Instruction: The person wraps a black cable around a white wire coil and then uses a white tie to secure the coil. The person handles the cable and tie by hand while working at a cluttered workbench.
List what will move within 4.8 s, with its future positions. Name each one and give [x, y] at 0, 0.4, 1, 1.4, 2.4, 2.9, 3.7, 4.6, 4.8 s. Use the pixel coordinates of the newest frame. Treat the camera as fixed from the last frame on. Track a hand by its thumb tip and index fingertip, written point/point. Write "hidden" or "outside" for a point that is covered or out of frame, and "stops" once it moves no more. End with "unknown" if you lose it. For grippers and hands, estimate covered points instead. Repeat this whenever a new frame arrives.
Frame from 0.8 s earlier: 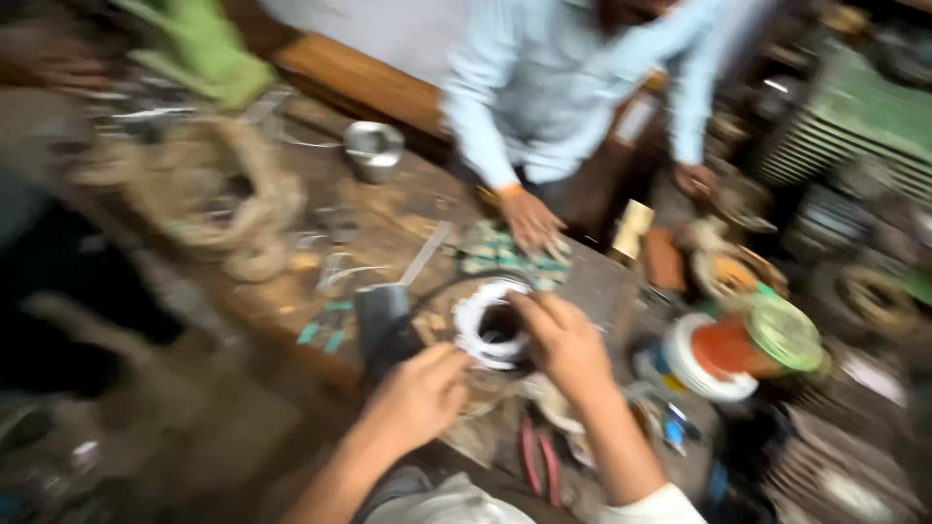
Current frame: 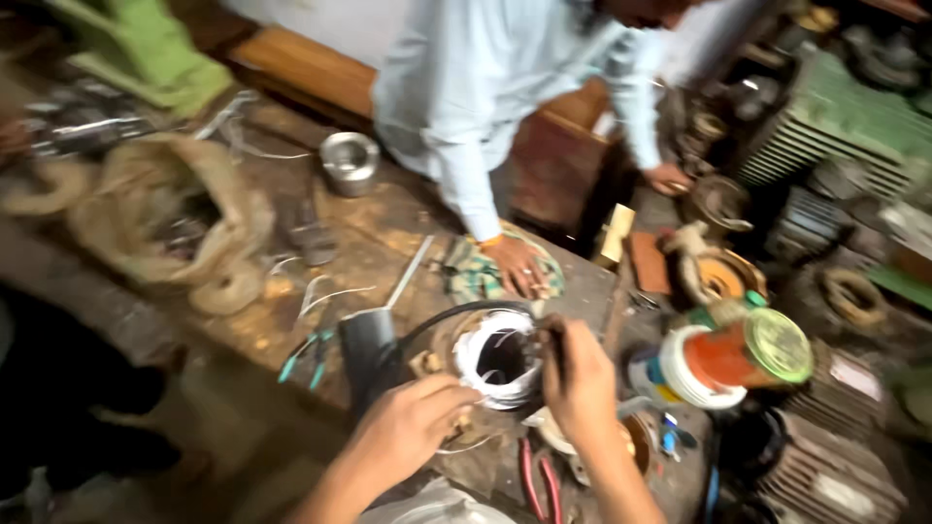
thin white tie string: [507, 336] [511, 371] [511, 432] [515, 449] [516, 455] [520, 477] [514, 452] [516, 438] [510, 438]
left hand: [459, 417]/[473, 399] [460, 443]/[478, 428] [460, 496]/[492, 469] [478, 495]/[486, 482] [471, 501]/[499, 488] [475, 493]/[509, 469] [490, 482]/[506, 450] [489, 455]/[495, 431] [467, 453]/[500, 426]
right hand: [544, 339]/[548, 328] [537, 375]/[539, 356] [540, 399]/[532, 370] [544, 426]/[532, 391] [539, 437]/[522, 396] [527, 427]/[530, 430] [514, 398]/[521, 404] [512, 383]/[506, 383] [508, 375]/[509, 377]

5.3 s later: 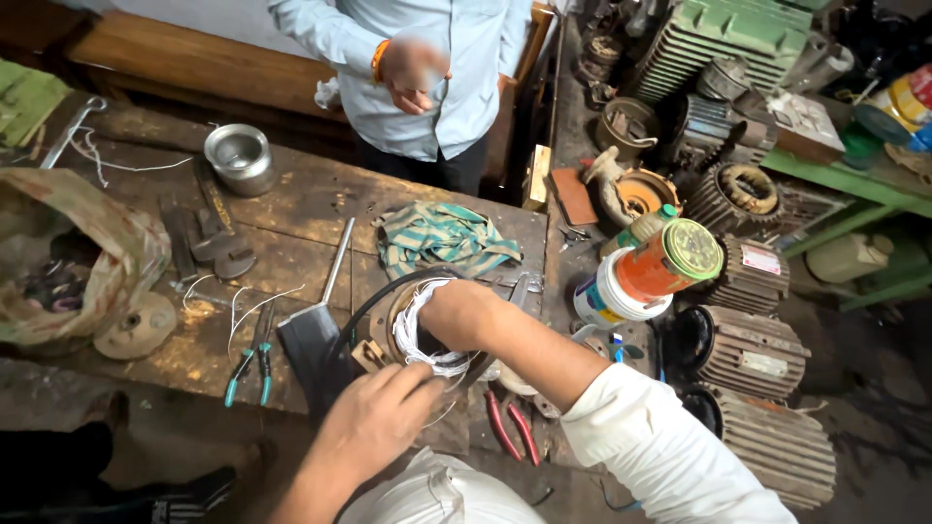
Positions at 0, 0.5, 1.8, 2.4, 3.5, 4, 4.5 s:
thin white tie string: [456, 384] [455, 393] [456, 383] [456, 385] [435, 305] [432, 318] [434, 318]
left hand: [427, 407]/[440, 382] [432, 401]/[431, 380] [418, 408]/[439, 381] [428, 405]/[442, 381] [412, 365]/[397, 351] [431, 329]/[412, 345] [420, 324]/[413, 342]
right hand: [448, 327]/[445, 327] [443, 326]/[424, 319] [446, 327]/[433, 333] [454, 328]/[449, 332] [452, 291]/[450, 288] [449, 319]/[450, 309] [463, 319]/[460, 309]

